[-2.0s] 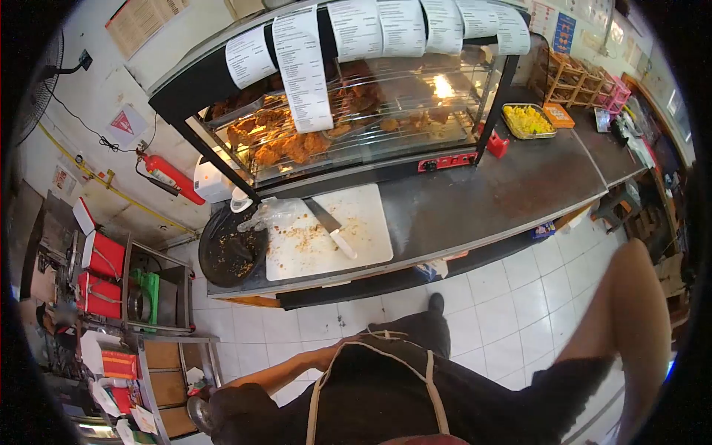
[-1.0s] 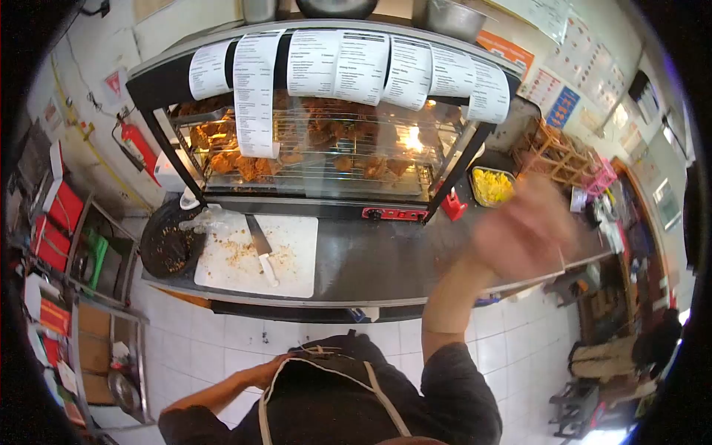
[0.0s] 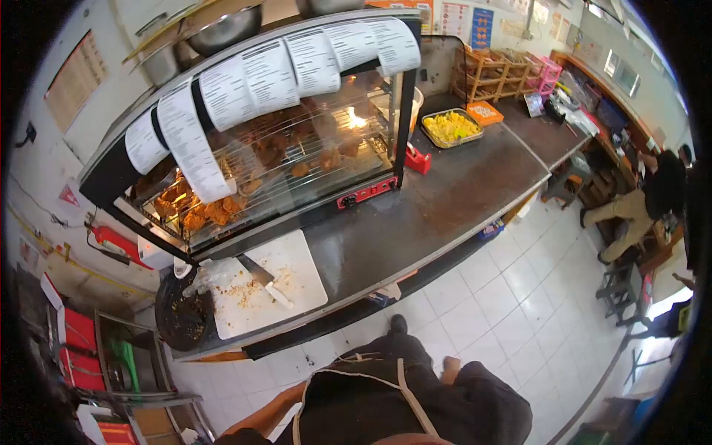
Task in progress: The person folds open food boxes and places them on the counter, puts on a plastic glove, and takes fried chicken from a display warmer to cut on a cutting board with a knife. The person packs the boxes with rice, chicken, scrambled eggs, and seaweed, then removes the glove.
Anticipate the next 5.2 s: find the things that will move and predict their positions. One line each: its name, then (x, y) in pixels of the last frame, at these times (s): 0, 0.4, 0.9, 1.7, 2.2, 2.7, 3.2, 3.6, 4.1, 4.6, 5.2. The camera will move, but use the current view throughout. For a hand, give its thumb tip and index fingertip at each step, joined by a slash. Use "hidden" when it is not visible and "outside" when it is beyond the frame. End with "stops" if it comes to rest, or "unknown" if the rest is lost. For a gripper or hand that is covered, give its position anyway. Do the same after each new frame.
left hand: (327, 394)/(332, 373) (342, 384)/(349, 363) unknown
right hand: (443, 364)/(445, 364) (433, 333)/(434, 337) (441, 303)/(442, 305) (434, 312)/(434, 313) (440, 283)/(436, 282) (459, 153)/(440, 124) (310, 313)/(294, 298) (293, 379)/(290, 377) (301, 361)/(304, 363) (231, 423)/(233, 420) outside

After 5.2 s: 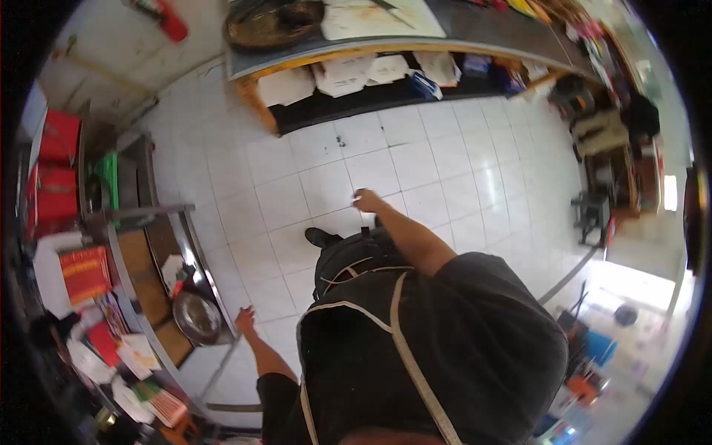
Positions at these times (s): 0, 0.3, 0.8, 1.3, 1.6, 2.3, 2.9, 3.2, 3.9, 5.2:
stack of blue food boxes: hidden hidden (400, 65) (400, 65) (404, 62) (383, 58) (388, 67) (385, 71) (388, 82) (433, 113)
left hand: (243, 304)/(246, 302) (245, 234)/(245, 228) (397, 224)/(391, 222) (411, 98)/(405, 95) (425, 69)/(418, 55) (402, 52)/(406, 42) (409, 68)/(408, 52) (405, 54)/(394, 52) (392, 45)/(392, 31) (400, 50)/(405, 41)
right hand: (351, 205)/(351, 197) (470, 226)/(469, 222) (475, 264)/(469, 264) (471, 170)/(467, 169) (453, 123)/(449, 123) (430, 114)/(426, 114) (424, 93)/(420, 92) (407, 73)/(408, 77) (410, 82)/(408, 84) (455, 109)/(454, 110)

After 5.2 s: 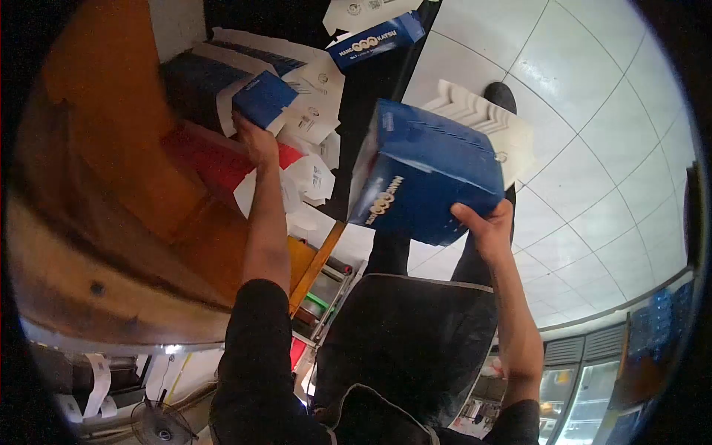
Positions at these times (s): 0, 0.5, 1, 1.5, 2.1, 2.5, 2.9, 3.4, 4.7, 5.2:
stack of blue food boxes: (436, 169) (571, 266) hidden hidden hidden hidden hidden hidden hidden hidden
small blue food box: (273, 100) (311, 160) (401, 183) (167, 225) (175, 210) stops
left hand: (256, 122)/(234, 111) (296, 208)/(256, 206) (306, 303)/(309, 240) (156, 259)/(161, 243) (56, 296)/(50, 233) unknown
right hand: (454, 207)/(457, 197) (599, 353)/(621, 310) unknown

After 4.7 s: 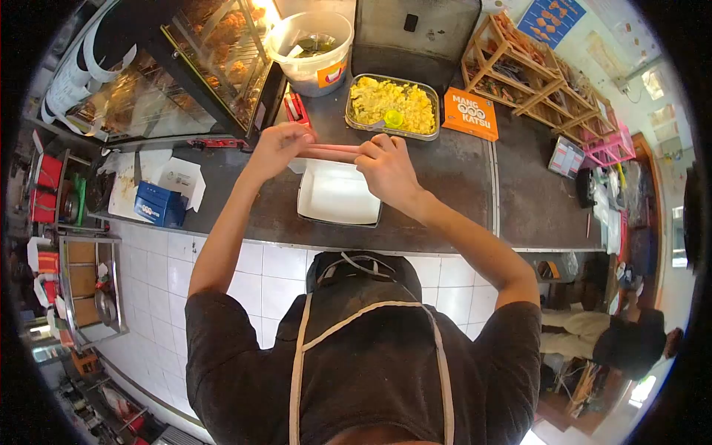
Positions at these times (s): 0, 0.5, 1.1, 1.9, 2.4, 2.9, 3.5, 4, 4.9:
stack of blue food boxes: (337, 189) (351, 200) (445, 212) (604, 210) (604, 210) (604, 210) (507, 204) (495, 223) (482, 208)
blue food box with white interior: hidden hidden (522, 179) (534, 185) (547, 193) (534, 177) (534, 171) stops
blue food box with white interior: hidden hidden hidden (449, 135) (498, 155) (493, 163) (492, 156) stops
left hand: (310, 141)/(313, 139) (325, 161)/(336, 152) (409, 170)/(411, 164) (477, 114)/(466, 94) (516, 131)/(513, 127) (514, 134)/(512, 122) (428, 233)/(435, 225) (418, 192)/(421, 184) (452, 175)/(451, 165)
right hand: (368, 169)/(364, 169) (380, 178)/(377, 177) (571, 168)/(570, 165) (562, 167)/(561, 164) (574, 179)/(575, 176) (558, 159)/(559, 154) (464, 177)/(472, 147) (461, 203)/(460, 198) (572, 218)/(575, 215)

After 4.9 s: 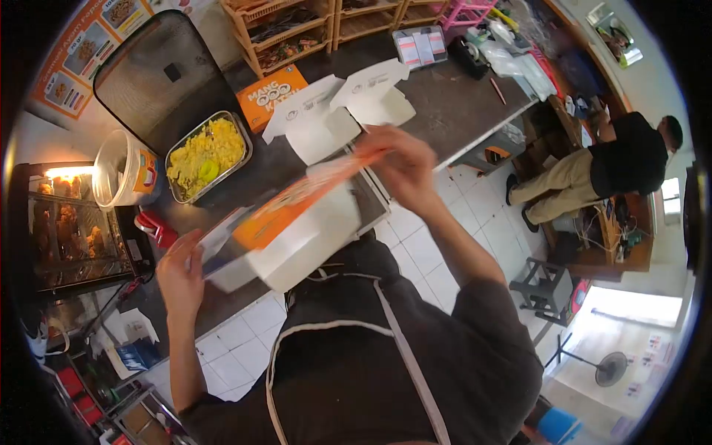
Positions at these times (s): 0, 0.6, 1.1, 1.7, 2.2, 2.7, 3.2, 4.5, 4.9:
stack of blue food boxes: (231, 258) (248, 230) (248, 230) (218, 261) (228, 279) (223, 282) (207, 289) (174, 340) (173, 330)
blue food box with white interior: (306, 228) (428, 141) (411, 137) (405, 137) stops
blue food box with white interior: hidden (349, 182) (349, 168) stops
left hand: (193, 249)/(191, 237) (324, 150)/(324, 146) (332, 137)/(327, 128) (193, 269)/(187, 249) (189, 273)/(191, 268) (191, 284)/(186, 269) (177, 301)/(175, 297) (131, 360)/(138, 356) (131, 357)/(134, 348)
right hand: (368, 160)/(366, 155) (455, 104)/(455, 100) (433, 101)/(431, 92) (226, 247)/(208, 235) (216, 254)/(215, 253) (209, 273)/(206, 276) (180, 291)/(178, 290) (135, 350)/(132, 347) (132, 346)/(127, 344)

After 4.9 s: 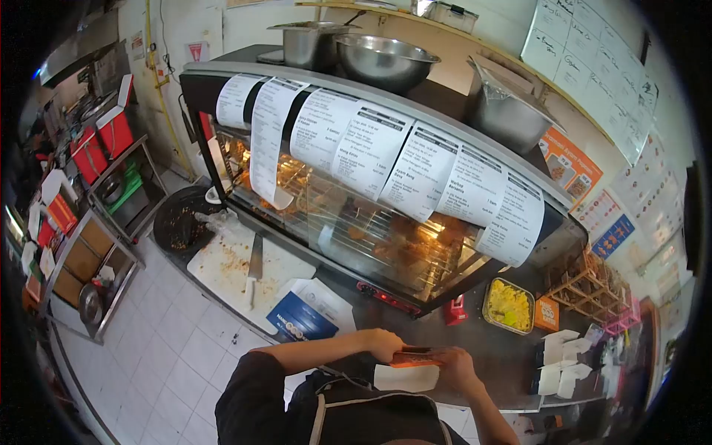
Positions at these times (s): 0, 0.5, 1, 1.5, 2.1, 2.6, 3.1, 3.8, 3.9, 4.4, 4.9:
stack of blue food boxes: (406, 373) (375, 348) (392, 330) (395, 324) (395, 324) (395, 324) (395, 324) (401, 335) (398, 336) (403, 369) (418, 338)
blue food box with white interior: hidden hidden hidden hidden (529, 358) (536, 347) stops
blue food box with white interior: hidden (427, 365) (451, 367) (436, 407) (521, 400) (519, 379) (527, 378) stops
left hand: (393, 360)/(399, 356) (372, 343)/(389, 335) (434, 334)/(450, 325) (458, 396)/(473, 389) (539, 344)/(541, 339) (547, 336)/(547, 332) (540, 330)/(544, 319) (388, 333)/(396, 315) (388, 332)/(392, 320) (403, 352)/(408, 344) (410, 340)/(424, 329)
right hand: (437, 364)/(432, 357) (465, 358)/(461, 349) (495, 359)/(495, 351) (485, 407)/(484, 399) (558, 391)/(557, 388) (548, 365)/(546, 364) (551, 362)/(552, 362) (409, 331)/(411, 320) (413, 333)/(414, 326) (414, 368)/(416, 365) (492, 384)/(496, 381)

